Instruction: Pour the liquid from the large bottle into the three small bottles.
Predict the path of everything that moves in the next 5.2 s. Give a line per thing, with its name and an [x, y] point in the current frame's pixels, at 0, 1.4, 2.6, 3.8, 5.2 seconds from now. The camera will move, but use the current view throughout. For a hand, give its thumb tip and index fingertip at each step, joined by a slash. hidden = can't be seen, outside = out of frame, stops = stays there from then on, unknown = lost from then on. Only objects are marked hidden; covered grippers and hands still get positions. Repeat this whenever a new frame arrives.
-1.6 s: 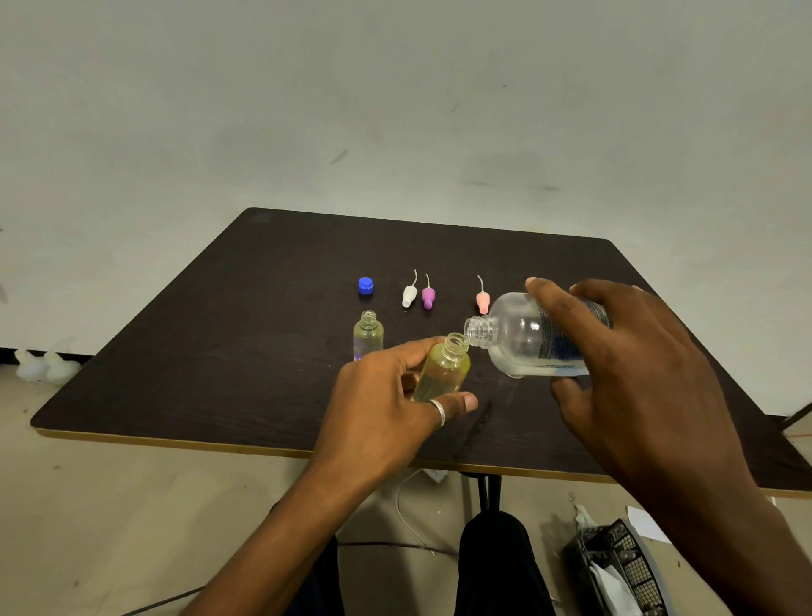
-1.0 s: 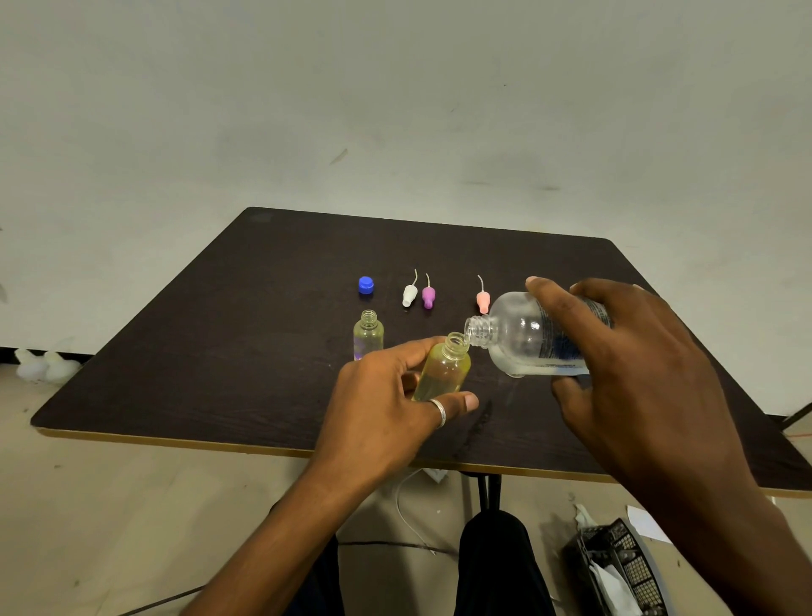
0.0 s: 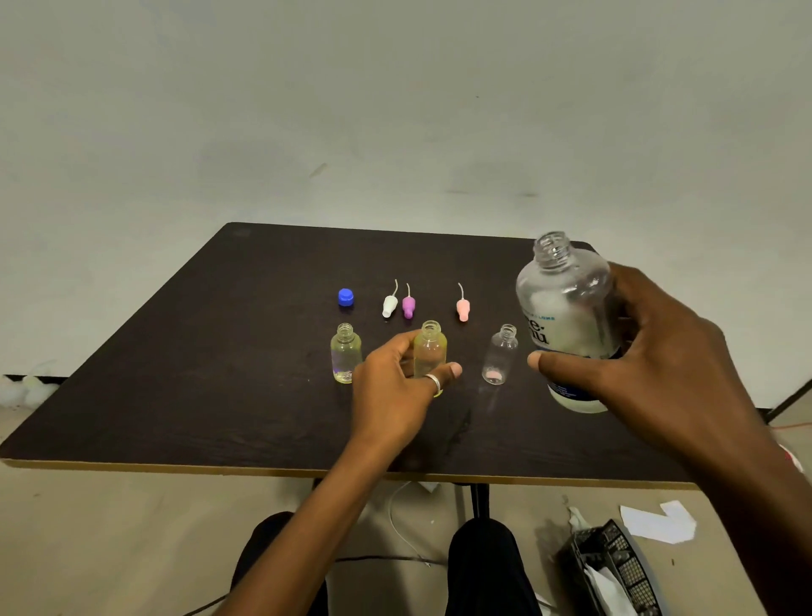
large clear bottle with blue label: [571, 324] [641, 297] [512, 343] [513, 344] [519, 342]
small clear bottle: [500, 356] [500, 356] [413, 357] [421, 362] [421, 373]
left hand: [459, 364]/[439, 340] [530, 352]/[485, 304] [444, 381]/[421, 316] [442, 395]/[423, 327] [443, 399]/[426, 332]
right hand: [535, 359]/[570, 272] [597, 327]/[644, 245] [496, 394]/[513, 295] [514, 402]/[518, 298] [528, 400]/[525, 303]

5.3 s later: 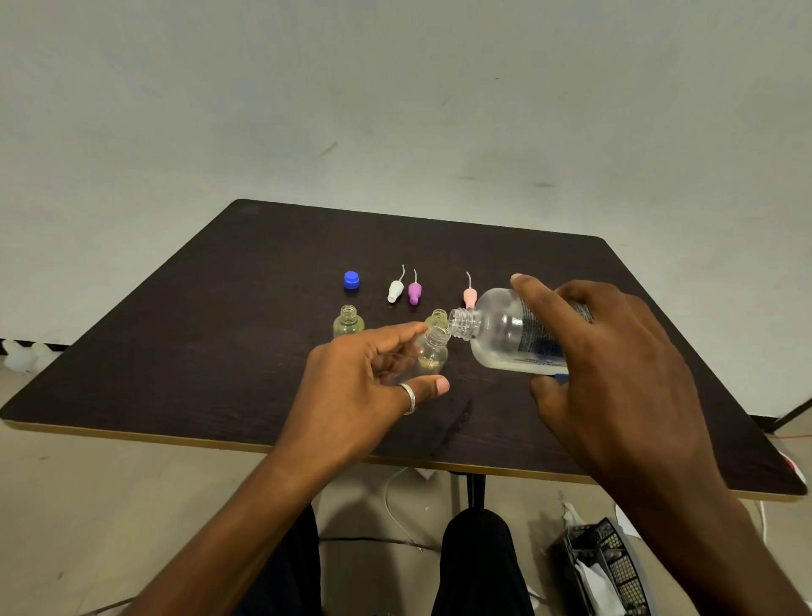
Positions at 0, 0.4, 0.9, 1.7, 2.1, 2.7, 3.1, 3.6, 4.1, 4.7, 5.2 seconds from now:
right hand: [533, 391]/[536, 290] [537, 390]/[536, 288] [541, 388]/[538, 286] [540, 389]/[536, 287] [541, 390]/[537, 287] [543, 389]/[536, 288] [542, 389]/[536, 288] [543, 390]/[536, 289] stops

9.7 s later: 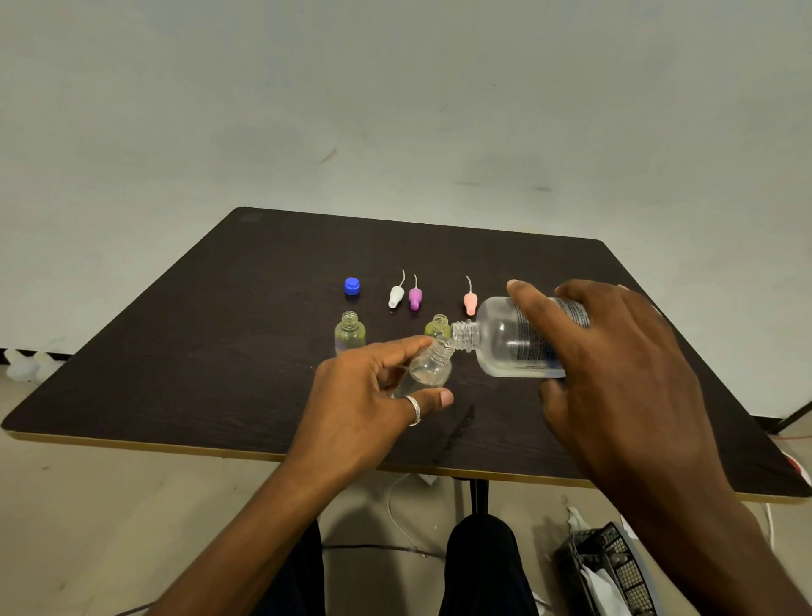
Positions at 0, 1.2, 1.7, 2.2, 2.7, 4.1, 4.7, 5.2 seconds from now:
large clear bottle with blue label: [528, 337] [530, 336] [530, 337] [529, 337] [529, 337] [603, 334] [585, 343] [585, 341]
small clear bottle: [426, 373] [431, 377] [434, 378] [434, 378] [434, 378] [499, 336] [503, 346] [501, 349]
left hand: [448, 395]/[433, 330] [456, 401]/[442, 339] [458, 403]/[446, 346] [458, 402]/[446, 346] [459, 400]/[444, 344] [523, 344]/[507, 317] [523, 354]/[510, 327] [527, 362]/[490, 325]
right hand: [550, 392]/[536, 291] [553, 390]/[538, 289] [554, 393]/[539, 290] [551, 393]/[537, 289] [553, 393]/[537, 289] [566, 346]/[617, 307] [554, 351]/[604, 318] [550, 369]/[614, 325]

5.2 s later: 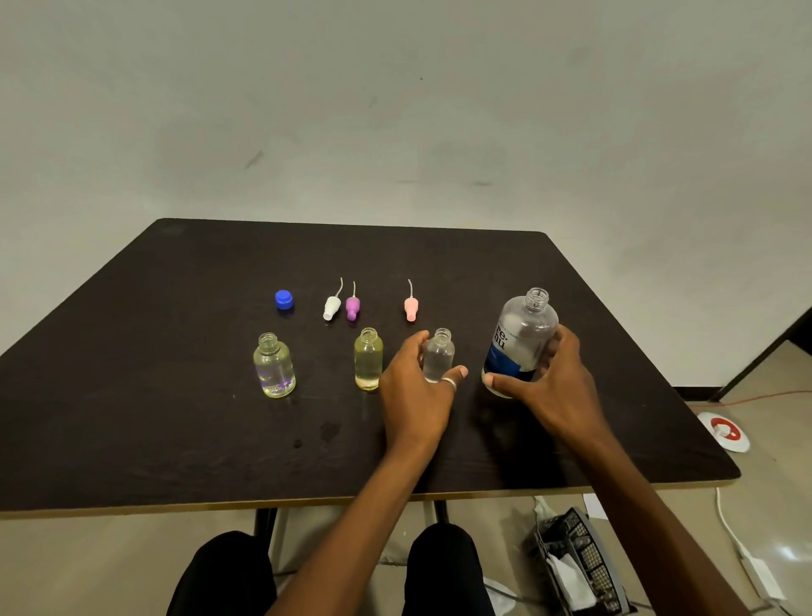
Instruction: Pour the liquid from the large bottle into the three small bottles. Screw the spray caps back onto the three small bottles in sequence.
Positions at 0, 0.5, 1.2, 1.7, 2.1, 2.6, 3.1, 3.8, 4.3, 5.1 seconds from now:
large clear bottle with blue label: [519, 344] [503, 335] stops
small clear bottle: [438, 358] [410, 365] stops
white spray cap: [331, 307] [331, 307] [331, 307] [327, 312] [304, 299] [302, 283] [273, 272] [253, 309] [262, 334] [259, 332]
left hand: [464, 370]/[425, 333] [415, 393]/[388, 355] [301, 367]/[250, 321] [296, 367]/[264, 335] [295, 367]/[267, 338] stops
right hand: [486, 377]/[549, 324] [499, 297]/[545, 265] [315, 313]/[318, 285] [326, 324]/[328, 301] [307, 309]/[294, 297] [296, 292]/[286, 278] [283, 281]/[256, 275] [264, 316]/[237, 315] [270, 338]/[245, 337] [247, 352]/[238, 325]

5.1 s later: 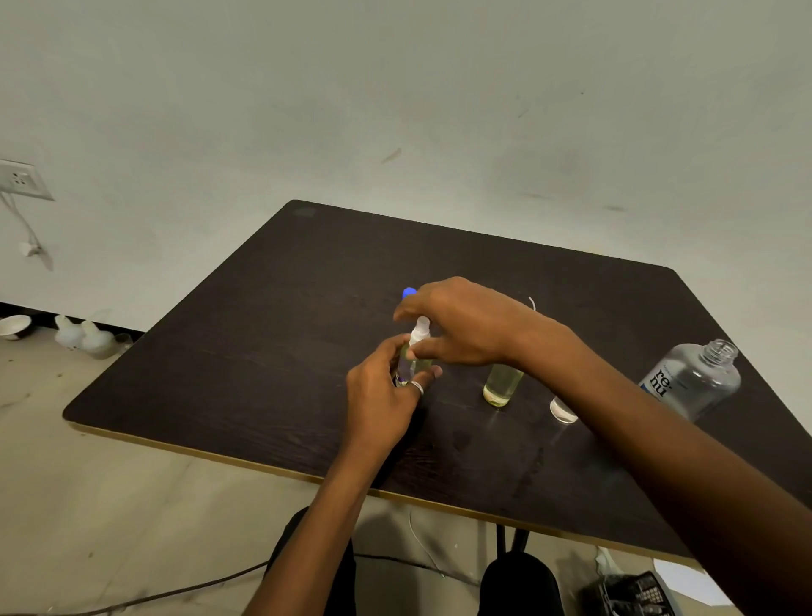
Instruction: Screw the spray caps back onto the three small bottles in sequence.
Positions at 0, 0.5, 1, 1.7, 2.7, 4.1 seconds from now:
left hand: [440, 370]/[422, 338] [440, 372]/[424, 340] [439, 370]/[417, 335] [427, 377]/[415, 350] [431, 376]/[417, 344] [540, 401]/[492, 341]
right hand: [409, 349]/[397, 319] [405, 335]/[420, 323] [421, 347]/[402, 330] [402, 332]/[434, 332] [408, 339]/[428, 333] [517, 282]/[524, 292]

